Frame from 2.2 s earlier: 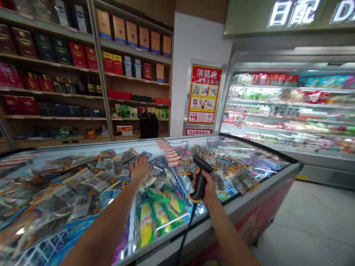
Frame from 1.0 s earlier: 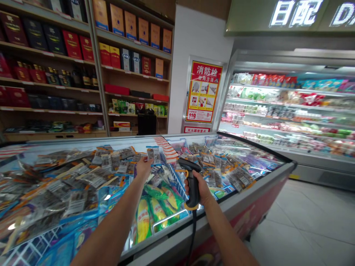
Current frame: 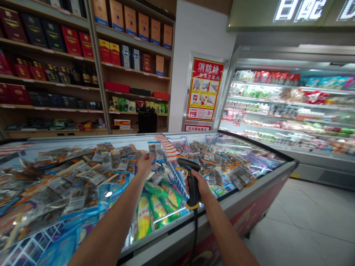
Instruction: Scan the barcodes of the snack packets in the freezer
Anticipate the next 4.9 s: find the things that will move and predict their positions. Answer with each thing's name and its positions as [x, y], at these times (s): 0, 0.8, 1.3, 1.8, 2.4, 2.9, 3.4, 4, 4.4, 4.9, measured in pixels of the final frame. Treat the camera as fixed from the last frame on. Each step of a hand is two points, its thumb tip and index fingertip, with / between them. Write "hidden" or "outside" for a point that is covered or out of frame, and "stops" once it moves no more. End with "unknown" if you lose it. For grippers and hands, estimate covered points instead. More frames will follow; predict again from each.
black and yellow barcode scanner: [192, 181] [204, 173] [183, 178] [185, 182] [192, 176] [198, 172] [191, 177] [188, 180] stops
orange-edged snack packet: hidden [141, 155] [141, 154] [152, 153] [157, 153] [186, 154] hidden hidden hidden hidden
blue-edged snack packet: hidden hidden hidden hidden hidden hidden [115, 159] [153, 158] [156, 158] [159, 158]
left hand: [154, 157]/[153, 153] [174, 160]/[172, 155] [145, 159]/[139, 155] [149, 160]/[148, 154] [154, 160]/[153, 153] [185, 161]/[185, 153] [132, 162]/[129, 157] [151, 163]/[146, 153] [155, 163]/[151, 151] [157, 163]/[155, 151]
right hand: [192, 169]/[187, 175] [207, 167]/[201, 167] [185, 168]/[178, 175] [186, 170]/[180, 176] [194, 167]/[188, 170] [202, 165]/[196, 166] [193, 168]/[186, 170] [190, 168]/[182, 173] [190, 169]/[184, 176] [191, 169]/[184, 175]

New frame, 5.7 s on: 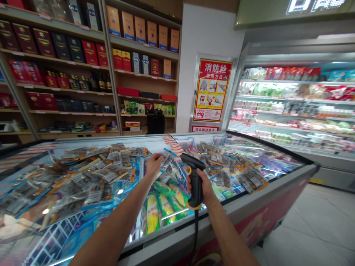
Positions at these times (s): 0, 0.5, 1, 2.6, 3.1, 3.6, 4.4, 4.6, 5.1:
black and yellow barcode scanner: [195, 179] [196, 179] [196, 179] [212, 170] [206, 172] [197, 178] [191, 180] [192, 180] [201, 175]
blue-edged snack packet: [168, 157] [168, 157] [160, 165] [180, 150] hidden hidden hidden hidden hidden
clear snack packet: hidden hidden hidden hidden hidden [119, 172] [155, 157] [160, 158] [167, 158]
left hand: [164, 156]/[164, 156] [162, 155]/[163, 155] [162, 169]/[165, 169] [176, 146]/[175, 144] [169, 157]/[170, 151] [129, 168]/[123, 165] [157, 165]/[150, 148] [161, 166]/[156, 150] [170, 164]/[167, 157]
right hand: [197, 168]/[189, 171] [197, 169]/[190, 172] [198, 169]/[190, 172] [216, 165]/[210, 164] [209, 166]/[202, 166] [199, 168]/[191, 170] [192, 169]/[184, 172] [193, 169]/[186, 173] [203, 166]/[196, 169]

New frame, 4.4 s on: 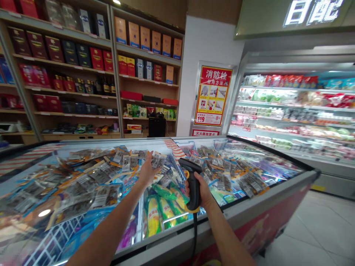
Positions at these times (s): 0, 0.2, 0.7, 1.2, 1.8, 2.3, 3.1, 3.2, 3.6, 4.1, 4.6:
black and yellow barcode scanner: [193, 183] [194, 183] [203, 179] [202, 179] [197, 182] [196, 183] [189, 180] [190, 180] [215, 177] [225, 180] [188, 178]
clear snack packet: [158, 160] [163, 161] [169, 161] hidden hidden hidden hidden hidden hidden hidden hidden
orange-edged snack packet: hidden hidden [148, 171] [148, 171] [153, 171] [168, 162] [168, 161] [168, 160] [181, 158] [203, 154] hidden
left hand: [160, 168]/[153, 151] [163, 169]/[159, 153] [172, 167]/[170, 161] unknown
right hand: [194, 172]/[186, 175] [195, 172]/[188, 176] [205, 170]/[198, 172] [205, 170]/[198, 172] [198, 172]/[191, 175] [197, 172]/[191, 177] [191, 170]/[184, 174] [192, 169]/[185, 173] [217, 168]/[212, 171] [227, 171]/[222, 174] [190, 167]/[184, 170]

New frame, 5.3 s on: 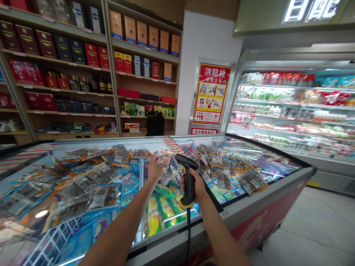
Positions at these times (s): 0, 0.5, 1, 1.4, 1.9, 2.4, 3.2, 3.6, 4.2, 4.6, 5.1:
black and yellow barcode scanner: [189, 179] [188, 177] [193, 176] [189, 172] [204, 169] [203, 173] [189, 178] [189, 178] [203, 174] [214, 176] [195, 176]
orange-edged snack packet: [139, 154] [139, 154] [139, 154] [139, 154] [139, 154] [139, 154] [144, 156] [166, 159] [170, 160] [189, 154] hidden
right hand: [190, 168]/[184, 172] [189, 167]/[183, 170] [194, 166]/[187, 169] [188, 159]/[184, 165] [204, 158]/[200, 163] [202, 161]/[199, 167] [190, 165]/[184, 172] [189, 165]/[183, 170] [203, 162]/[199, 167] [214, 164]/[209, 169] [196, 164]/[192, 171]

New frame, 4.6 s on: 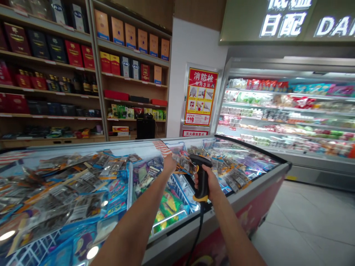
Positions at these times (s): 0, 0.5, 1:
black and yellow barcode scanner: [202, 177] [184, 178] [176, 180]
clear snack packet: [133, 158] [132, 159] [134, 167]
left hand: [177, 157]/[175, 154] [130, 163]/[129, 157] [134, 170]/[131, 163]
right hand: [202, 165]/[197, 170] [184, 166]/[181, 173] [175, 167]/[170, 174]

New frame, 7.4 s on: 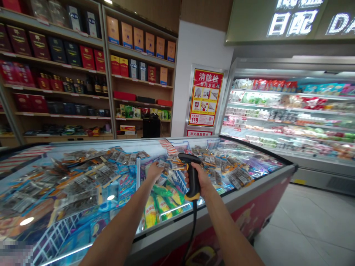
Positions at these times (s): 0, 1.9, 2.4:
black and yellow barcode scanner: [192, 175] [177, 181] [184, 178]
right hand: [191, 163]/[186, 168] [176, 169]/[172, 175] [183, 165]/[178, 171]

